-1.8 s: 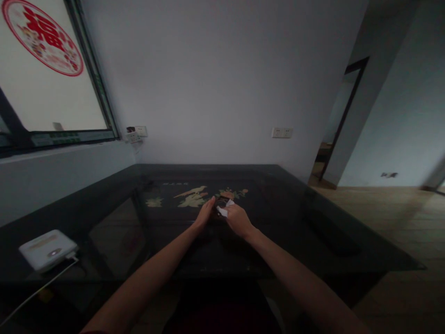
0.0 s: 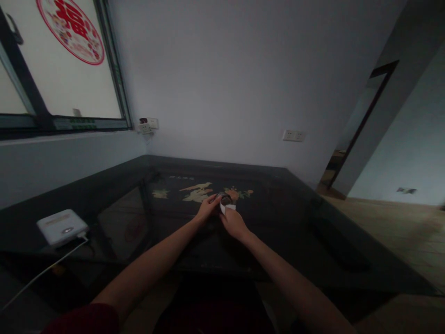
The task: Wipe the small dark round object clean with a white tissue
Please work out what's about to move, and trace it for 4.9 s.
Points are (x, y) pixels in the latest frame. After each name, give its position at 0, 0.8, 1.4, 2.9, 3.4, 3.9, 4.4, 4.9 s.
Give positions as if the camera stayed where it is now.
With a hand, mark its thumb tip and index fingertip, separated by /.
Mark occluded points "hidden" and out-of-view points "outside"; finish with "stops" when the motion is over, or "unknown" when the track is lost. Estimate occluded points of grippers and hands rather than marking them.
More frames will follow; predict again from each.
right hand: (222, 214)/(220, 211) (230, 215)/(224, 212) (230, 217)/(226, 209) (229, 216)/(224, 212) (233, 206)/(231, 198) (229, 213)/(225, 213) (224, 212)/(219, 208) (224, 213)/(218, 211)

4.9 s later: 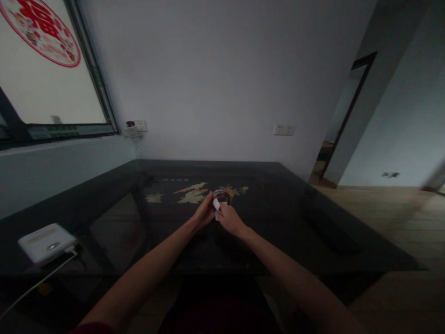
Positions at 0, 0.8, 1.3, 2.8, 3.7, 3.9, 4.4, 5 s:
right hand: (219, 213)/(213, 211) (219, 207)/(213, 198) (221, 214)/(216, 212) (220, 212)/(216, 207) (221, 214)/(214, 211) (220, 213)/(217, 208) (218, 211)/(214, 202) (221, 214)/(218, 210)

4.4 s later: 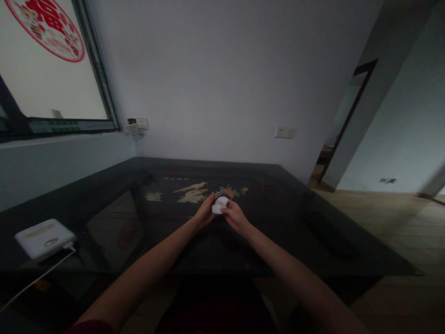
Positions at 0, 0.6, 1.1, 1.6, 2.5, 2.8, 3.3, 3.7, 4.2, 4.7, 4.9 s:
white tissue: (220, 205) (223, 208) (220, 211) (218, 211) (226, 205) (228, 201) (221, 203) (221, 206) (218, 207) (222, 205) (219, 204)
right hand: (219, 211)/(215, 202) (221, 214)/(218, 210) (220, 218)/(212, 212) (219, 217)/(211, 208) (226, 209)/(221, 205) (224, 205)/(225, 198) (221, 208)/(217, 204) (221, 212)/(216, 209) (222, 211)/(214, 207) (221, 211)/(218, 207) (220, 208)/(212, 201)

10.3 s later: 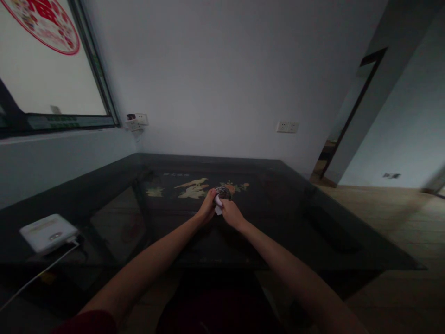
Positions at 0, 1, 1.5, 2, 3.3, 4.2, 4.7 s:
white tissue: (219, 204) (218, 199) (224, 195) (219, 199) stops
right hand: (222, 207)/(214, 205) (219, 207)/(215, 203) (230, 197)/(221, 192) (223, 209)/(216, 204) (217, 209)/(214, 200) (217, 205)/(212, 200) (214, 209)/(216, 205)

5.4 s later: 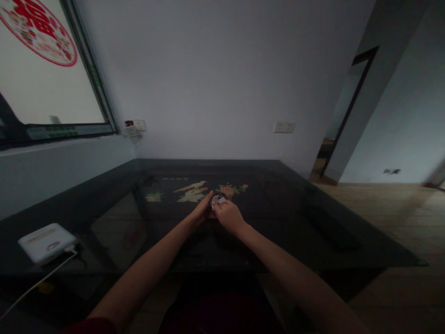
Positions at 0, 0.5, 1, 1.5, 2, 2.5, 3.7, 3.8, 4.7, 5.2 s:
right hand: (214, 211)/(214, 210) (209, 212)/(211, 202) (217, 209)/(217, 204) (205, 212)/(208, 201) (219, 208)/(217, 203) (214, 210)/(216, 198) (211, 215)/(212, 204) (210, 216)/(210, 202) (216, 208)/(212, 197) (216, 210)/(216, 208)

